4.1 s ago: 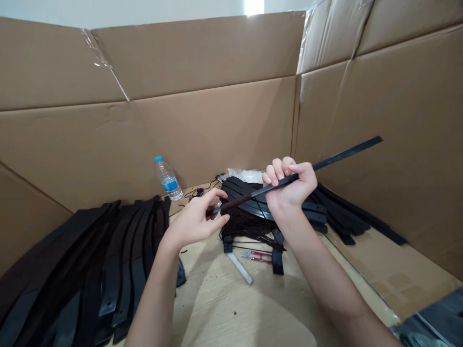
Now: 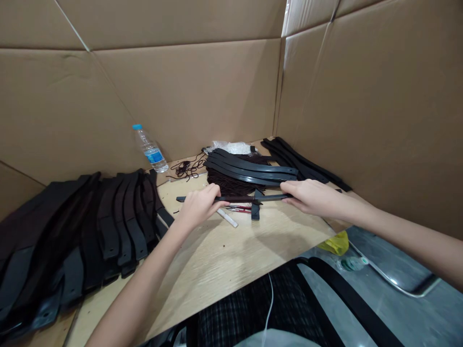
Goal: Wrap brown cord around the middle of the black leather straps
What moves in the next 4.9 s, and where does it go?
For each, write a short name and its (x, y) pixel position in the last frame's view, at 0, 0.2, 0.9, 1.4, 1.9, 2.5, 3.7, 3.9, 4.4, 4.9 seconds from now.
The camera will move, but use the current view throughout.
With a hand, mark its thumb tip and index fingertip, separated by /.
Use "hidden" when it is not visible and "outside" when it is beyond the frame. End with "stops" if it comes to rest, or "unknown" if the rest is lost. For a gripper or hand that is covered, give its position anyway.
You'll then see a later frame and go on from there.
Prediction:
black curved strap with brown cord wrap: (242, 199) (244, 197) (248, 203) (249, 204) (249, 204) (251, 208) (251, 212) (252, 216) (255, 227) (254, 224)
left hand: (227, 201)/(216, 200) (228, 199)/(224, 200) (231, 208)/(225, 204) (224, 205)/(229, 202) (228, 207)/(226, 205) (242, 213)/(241, 211) (247, 216)/(246, 210) (246, 218)/(246, 212) (243, 229)/(243, 223) (243, 227)/(244, 220)
right hand: (286, 198)/(288, 201) (289, 193)/(287, 196) (286, 204)/(290, 203) (283, 209)/(279, 206) (283, 204)/(285, 204) (285, 206)/(281, 205) (260, 200)/(253, 202) (260, 199)/(252, 202) (261, 199)/(252, 202) (266, 204)/(251, 200)

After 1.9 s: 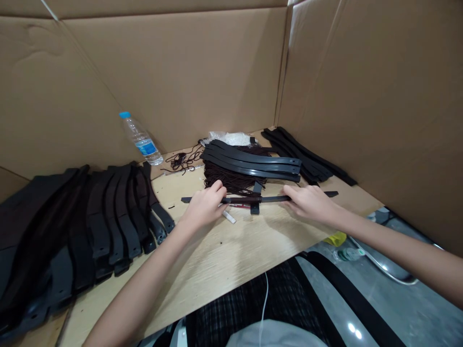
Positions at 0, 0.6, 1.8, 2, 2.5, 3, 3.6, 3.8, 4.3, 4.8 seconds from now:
black curved strap with brown cord wrap: (248, 200) (250, 204) (250, 208) (251, 212) (254, 224) (253, 221) (252, 204) (253, 200) (249, 203) (247, 172)
left hand: (225, 203)/(223, 201) (240, 209)/(239, 206) (245, 212)/(244, 205) (245, 215)/(245, 208) (241, 226)/(241, 219) (241, 224)/(242, 216) (249, 210)/(248, 201) (247, 205)/(247, 197) (221, 170)/(232, 183) (249, 198)/(250, 184)
right hand: (284, 200)/(286, 199) (286, 201)/(282, 200) (259, 195)/(252, 197) (259, 195)/(251, 197) (261, 194)/(251, 197) (266, 199)/(250, 195) (294, 204)/(286, 201) (292, 199)/(282, 196) (290, 203)/(293, 212) (283, 191)/(278, 202)

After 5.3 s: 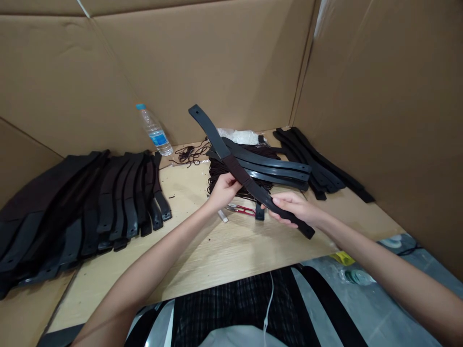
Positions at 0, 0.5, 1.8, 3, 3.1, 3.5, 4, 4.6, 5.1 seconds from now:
black curved strap with brown cord wrap: (242, 174) (242, 174) (240, 164) (233, 162) (232, 161) (235, 158) (230, 160) (221, 161) (227, 169)
left hand: (251, 181)/(251, 184) (249, 192)/(250, 186) (254, 174)/(246, 183) (244, 167)/(237, 180) (244, 167)/(238, 178) (242, 175)/(241, 170) (240, 165)/(238, 172) (232, 166)/(236, 167) (224, 174)/(224, 173)
right hand: (272, 201)/(263, 210) (272, 203)/(267, 215) (260, 194)/(258, 203) (261, 189)/(269, 198) (263, 188)/(269, 196) (262, 182)/(264, 191) (261, 184)/(265, 186) (243, 194)/(251, 193) (253, 190)/(254, 186)

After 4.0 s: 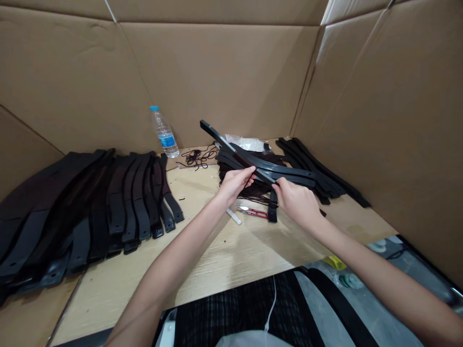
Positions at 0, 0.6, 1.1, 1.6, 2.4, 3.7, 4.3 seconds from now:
black curved strap with brown cord wrap: (247, 164) (241, 164) (243, 173) (240, 171) (232, 180) (227, 185) (228, 189)
left hand: (258, 168)/(255, 175) (254, 169)/(253, 171) (240, 177)/(239, 176) (246, 178)/(244, 173) (232, 184)/(232, 177) (226, 190)/(226, 186) (241, 193)/(224, 195)
right hand: (275, 187)/(278, 190) (265, 195)/(269, 195) (267, 193)/(267, 189) (265, 192)/(263, 187) (261, 194)/(264, 191) (253, 202)/(256, 199) (251, 204)/(248, 204)

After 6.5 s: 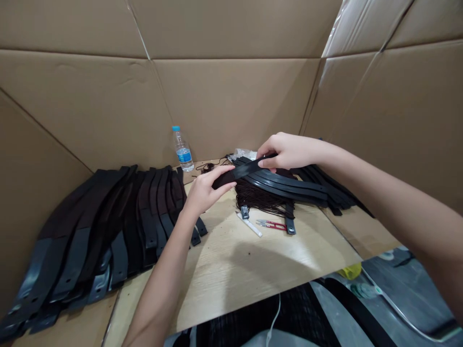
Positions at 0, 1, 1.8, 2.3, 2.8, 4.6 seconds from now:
black curved strap with brown cord wrap: (229, 175) (231, 177) (234, 177) (244, 191) (240, 187) (246, 208)
left hand: (236, 184)/(236, 168) (232, 177)/(235, 174) (238, 182)/(238, 173) (249, 195)/(243, 197) (248, 195)/(237, 190) (261, 220)/(250, 213)
right hand: (261, 165)/(266, 172) (265, 167)/(261, 166) (272, 172)/(269, 165) (281, 165)/(280, 179) (284, 187)/(282, 177) (300, 211)/(294, 209)

